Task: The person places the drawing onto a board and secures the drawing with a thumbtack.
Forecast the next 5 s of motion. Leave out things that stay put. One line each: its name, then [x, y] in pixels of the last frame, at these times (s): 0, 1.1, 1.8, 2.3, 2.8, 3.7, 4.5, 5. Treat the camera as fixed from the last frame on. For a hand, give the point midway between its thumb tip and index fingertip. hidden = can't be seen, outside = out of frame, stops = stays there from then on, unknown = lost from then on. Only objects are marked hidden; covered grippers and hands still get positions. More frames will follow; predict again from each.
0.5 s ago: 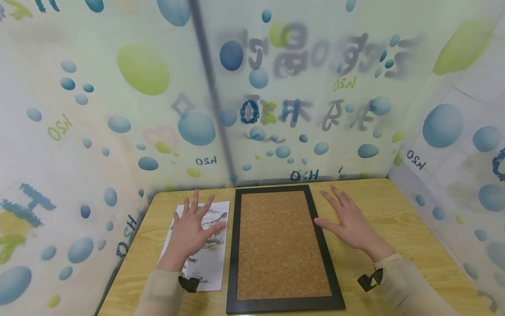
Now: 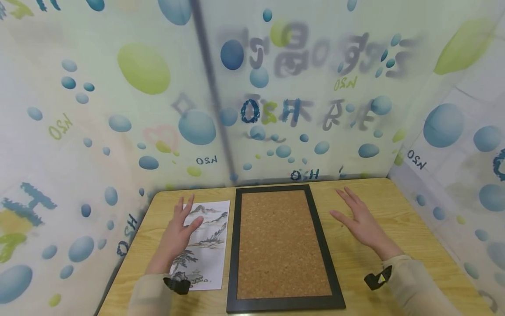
ink landscape drawing on white paper: [196, 242] [196, 242] [196, 243] [195, 239] [195, 240] [195, 238] [192, 226] [196, 213]
small metal thumbtack: [342, 226] [342, 226] [342, 226] [339, 224] [340, 222] [341, 219] [341, 208] [340, 201]
left hand: [194, 206] [161, 220] [161, 243] [163, 244] [165, 244] [162, 240] [160, 227] [165, 220]
right hand: [330, 200] [341, 205] [337, 221] [337, 224] [337, 222] [337, 219] [339, 206] [338, 199]

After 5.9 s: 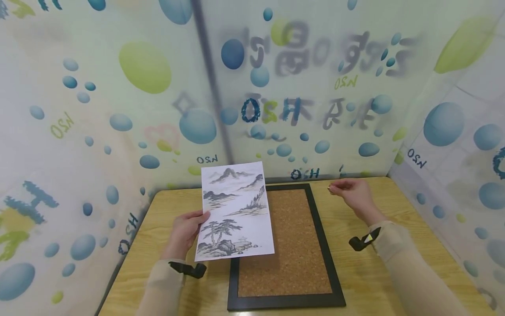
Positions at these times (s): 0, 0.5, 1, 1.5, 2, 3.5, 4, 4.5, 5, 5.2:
ink landscape drawing on white paper: [235, 209] [255, 212] [271, 221] [278, 227] [281, 232] stops
small metal thumbtack: [329, 188] [319, 183] [310, 183] [302, 183] [294, 185] [283, 196] stops
left hand: [204, 213] [224, 215] [240, 221] [246, 227] [248, 231] stops
right hand: [326, 186] [316, 181] [307, 182] [299, 181] [292, 185] [280, 194] stops

